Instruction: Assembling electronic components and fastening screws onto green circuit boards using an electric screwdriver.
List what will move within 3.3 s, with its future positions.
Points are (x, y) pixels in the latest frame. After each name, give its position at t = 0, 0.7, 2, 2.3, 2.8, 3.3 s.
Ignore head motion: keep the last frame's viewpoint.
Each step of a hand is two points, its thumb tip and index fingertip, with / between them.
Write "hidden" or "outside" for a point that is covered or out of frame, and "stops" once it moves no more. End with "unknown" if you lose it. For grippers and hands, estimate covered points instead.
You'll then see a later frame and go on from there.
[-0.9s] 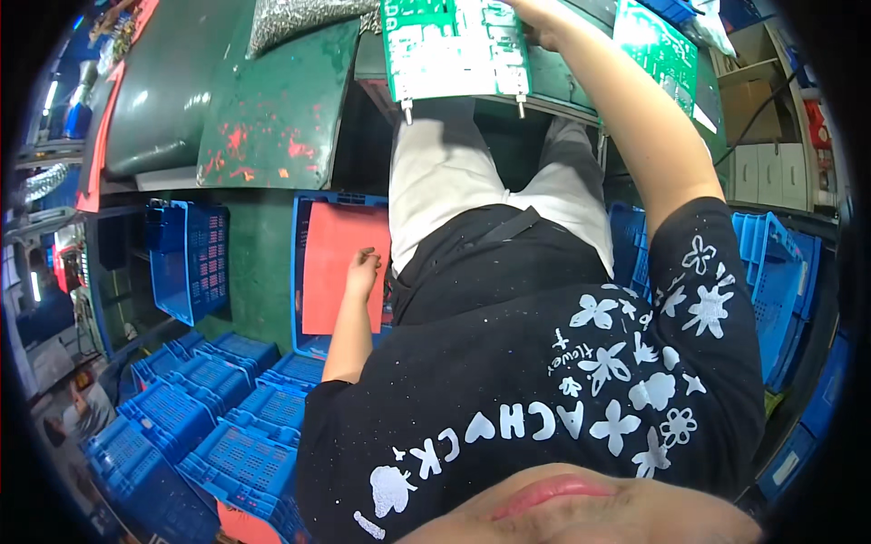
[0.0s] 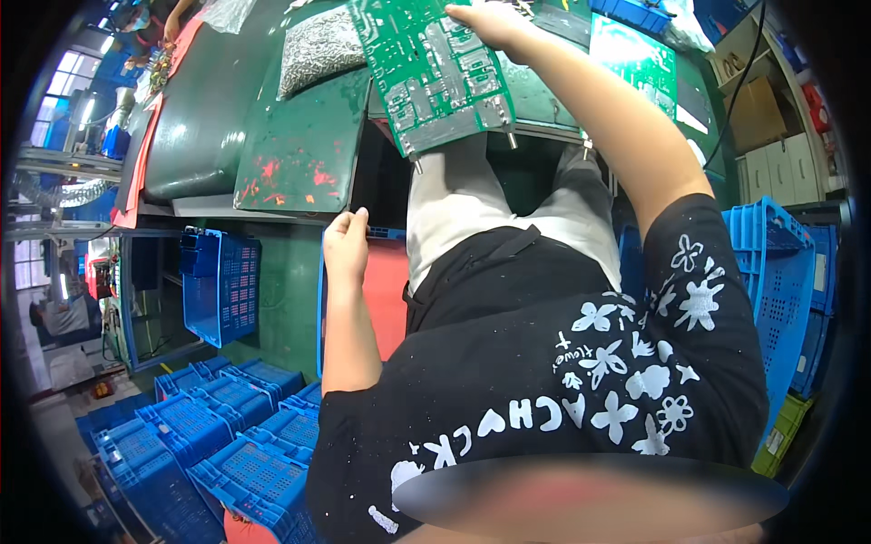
green circuit board: (433, 65) (355, 177) (350, 304) (351, 284) (368, 283) (370, 282)
left hand: (359, 211)/(362, 227) (217, 198)/(262, 129) (357, 339)/(359, 301) (354, 318)/(368, 296) (373, 308)/(386, 292) (381, 301)/(394, 288)
right hand: (445, 13)/(453, 22) (374, 105)/(382, 128) (607, 140)/(594, 124) (612, 147)/(605, 132) (610, 154)/(602, 138) (598, 157)/(592, 142)

